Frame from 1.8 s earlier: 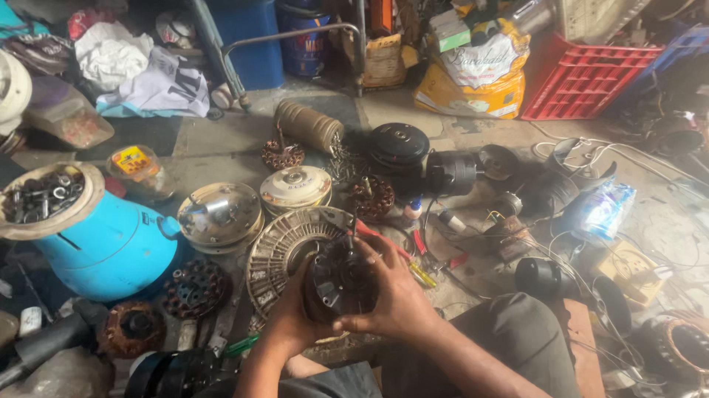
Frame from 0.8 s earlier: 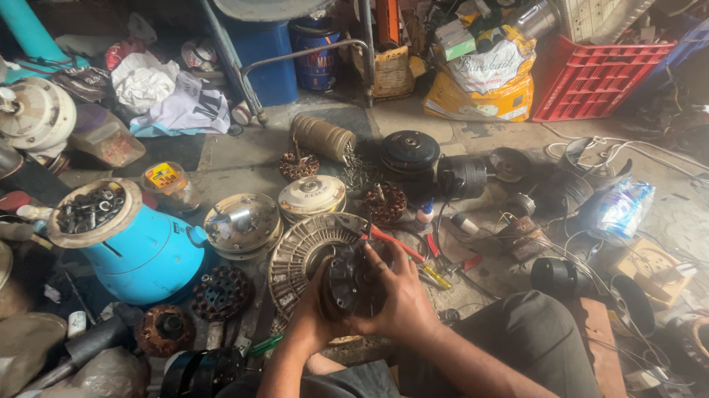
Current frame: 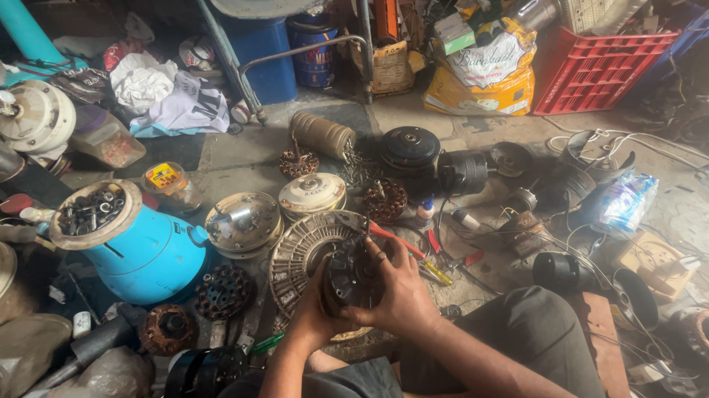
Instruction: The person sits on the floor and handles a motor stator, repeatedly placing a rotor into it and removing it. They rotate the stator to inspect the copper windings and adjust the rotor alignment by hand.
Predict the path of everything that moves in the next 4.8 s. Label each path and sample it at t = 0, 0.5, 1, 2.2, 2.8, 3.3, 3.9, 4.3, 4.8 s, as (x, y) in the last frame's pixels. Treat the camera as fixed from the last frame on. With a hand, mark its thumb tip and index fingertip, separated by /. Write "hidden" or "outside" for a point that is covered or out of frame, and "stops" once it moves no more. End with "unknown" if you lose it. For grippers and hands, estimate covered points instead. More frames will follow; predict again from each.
motor stator in black housing with rusty band and white label: (337, 285) (337, 285) (337, 289) (344, 283) (342, 279) (335, 281) (324, 287) (322, 286) (331, 280)
rotor with black end cover and shaft: (357, 274) (357, 275) (355, 276) (379, 276) (379, 277) (379, 282) (354, 276) (348, 275) (364, 280)
left hand: (363, 324)/(326, 254) (360, 328)/(327, 256) (359, 331)/(325, 253) (375, 323)/(328, 249) (369, 322)/(328, 251) (363, 321)/(329, 249) (308, 261)/(326, 250) (303, 262)/(325, 251) (315, 261)/(325, 252)
right hand: (349, 317)/(370, 235) (355, 317)/(366, 238) (347, 316)/(365, 235) (379, 267)/(383, 235) (397, 279)/(410, 227) (425, 270)/(401, 233) (355, 327)/(369, 227) (350, 327)/(363, 227) (392, 322)/(372, 222)

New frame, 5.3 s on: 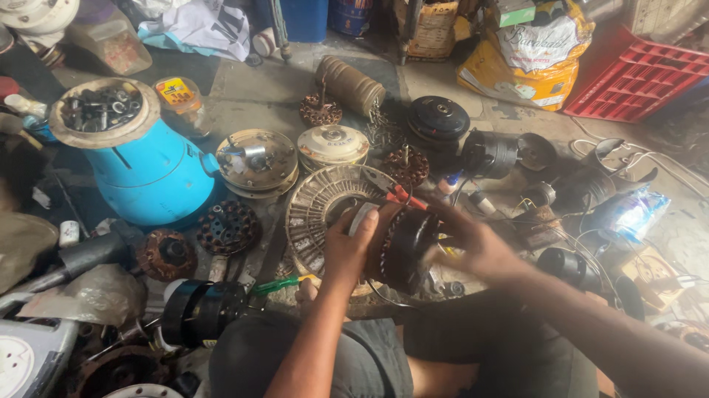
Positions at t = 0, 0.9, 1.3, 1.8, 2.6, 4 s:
motor stator in black housing with rusty band and white label: (374, 234) (344, 231) (365, 225) (358, 227) (384, 234) (403, 235)
rotor with black end cover and shaft: (412, 250) (377, 229) (391, 244) (384, 237) (420, 248) (450, 253)
left hand: (374, 215)/(375, 208) (370, 246)/(333, 211) (394, 260)/(345, 207) (385, 250)/(338, 207) (384, 233)/(377, 208) (405, 234)/(392, 202)
right hand: (430, 257)/(433, 198) (412, 212)/(393, 213) (421, 226)/(400, 210) (424, 218)/(425, 201) (476, 251)/(469, 203) (439, 274)/(482, 203)

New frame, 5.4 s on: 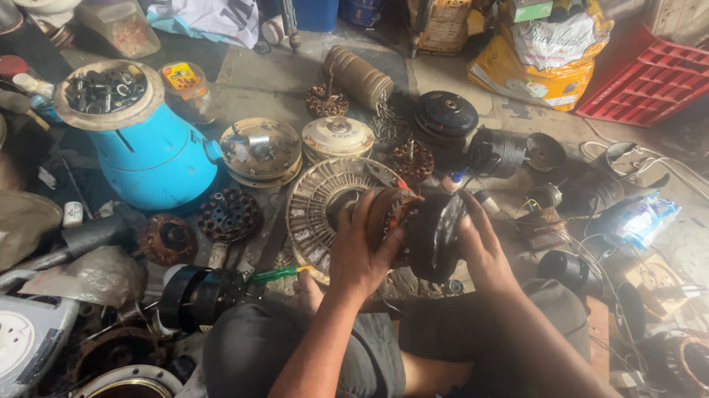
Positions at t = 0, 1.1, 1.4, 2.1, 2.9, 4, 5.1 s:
motor stator in black housing with rusty band and white label: (388, 224) (401, 233) (398, 233) (374, 240) (381, 242) (375, 239) (371, 242)
rotor with black end cover and shaft: (438, 237) (458, 234) (449, 240) (432, 239) (442, 249) (425, 243) (424, 235)
left hand: (405, 230)/(371, 186) (396, 223)/(382, 188) (406, 248)/(378, 191) (358, 229)/(370, 206) (372, 234)/(364, 195) (364, 216)/(375, 200) (384, 279)/(346, 202)
right hand: (466, 220)/(459, 193) (474, 212)/(451, 215) (467, 225)/(446, 227) (450, 217)/(425, 228) (465, 206)/(440, 215) (496, 204)/(480, 179) (403, 257)/(423, 218)

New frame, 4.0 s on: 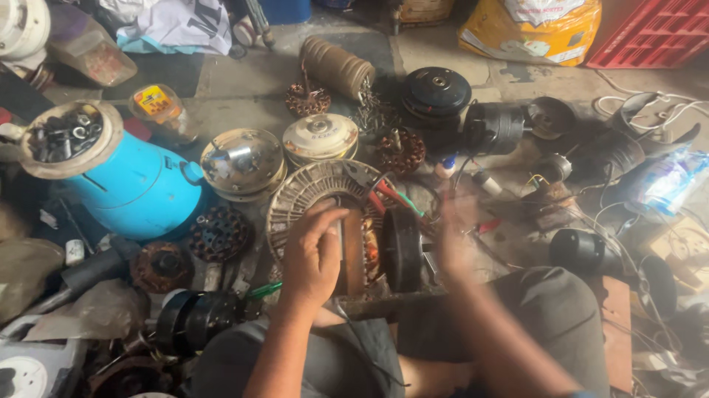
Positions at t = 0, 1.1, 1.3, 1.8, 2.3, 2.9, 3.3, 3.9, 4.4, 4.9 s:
motor stator in black housing with rusty band and white label: (347, 252) (349, 249) (350, 247) (346, 244) (353, 252) (425, 281) (400, 294) (403, 298) (410, 287) (371, 270)
rotor with black end cover and shaft: (402, 250) (405, 235) (404, 234) (402, 245) (407, 251) (473, 278) (450, 286) (454, 290) (457, 288) (411, 263)
left hand: (332, 229)/(343, 210) (364, 291)/(319, 211) (362, 273)/(321, 212) (349, 247)/(326, 213) (346, 256)/(327, 214) (453, 350)/(389, 241) (416, 358)/(363, 256) (415, 362)/(364, 253) (406, 338)/(373, 242) (421, 322)/(337, 260)
right hand: (482, 194)/(466, 165) (382, 266)/(404, 218) (381, 263)/(406, 220) (437, 233)/(426, 222) (407, 255)/(403, 233) (405, 309)/(407, 254) (401, 320)/(400, 264) (430, 286)/(419, 254) (455, 272)/(440, 248) (425, 260)/(430, 232)

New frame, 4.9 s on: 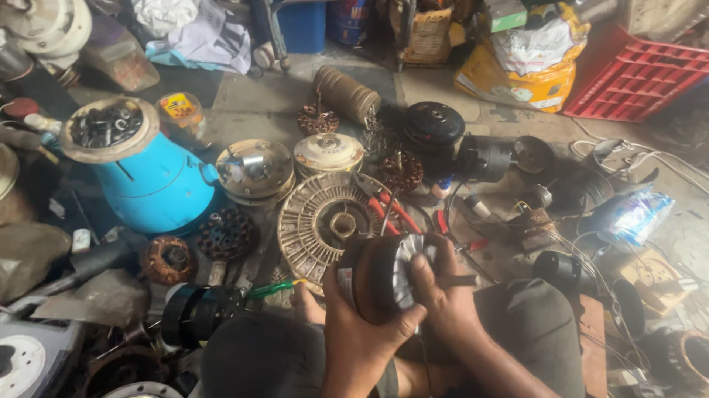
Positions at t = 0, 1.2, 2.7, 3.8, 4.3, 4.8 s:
motor stator in black housing with rusty band and white label: (366, 279) (332, 240) (325, 207) stops
rotor with black end cover and shaft: (403, 273) (371, 252) (355, 214) stops
left hand: (416, 314)/(341, 258) (344, 260)/(308, 220) (318, 237)/(288, 210) unknown
right hand: (419, 262)/(424, 240) (413, 221)/(384, 224) (465, 250)/(463, 244) (607, 330)/(595, 324) (515, 383)/(505, 376) (547, 358)/(540, 348)

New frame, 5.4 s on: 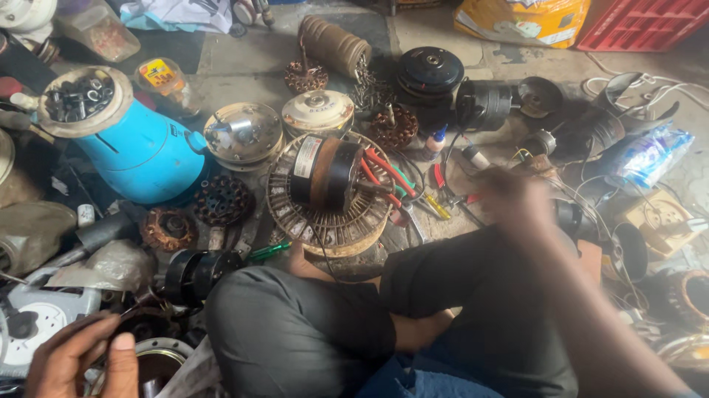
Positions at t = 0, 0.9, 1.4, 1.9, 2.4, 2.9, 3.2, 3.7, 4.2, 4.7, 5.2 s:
small black motor: (202, 274) (202, 274) (202, 274) (202, 274) (205, 255) (197, 265) (196, 276) (169, 273) (166, 277) (172, 276) (183, 276)
white cloth rag: (195, 373) (195, 373) outside outside (204, 365) stops
long thin metal bolt: hidden hidden hidden (217, 306) (217, 306) (217, 306) (217, 306) (217, 306) (210, 310) (203, 315) (273, 211)
left hand: (125, 335)/(109, 332) (161, 356)/(146, 337) outside (210, 397)/(209, 352) (206, 264)/(144, 241) (178, 267)/(135, 260) (175, 298)/(142, 273) (124, 272)/(89, 275) (112, 274)/(86, 279) (120, 275)/(92, 279) (162, 274)/(127, 272)
right hand: (487, 194)/(479, 185) (381, 236)/(372, 222) (321, 298)/(301, 283) (296, 373)/(288, 360) (426, 288)/(425, 279) (433, 291)/(429, 285) (434, 287)/(430, 283) (284, 265)/(276, 260) (232, 302)/(208, 308) (220, 301)/(210, 299) (272, 202)/(273, 208)

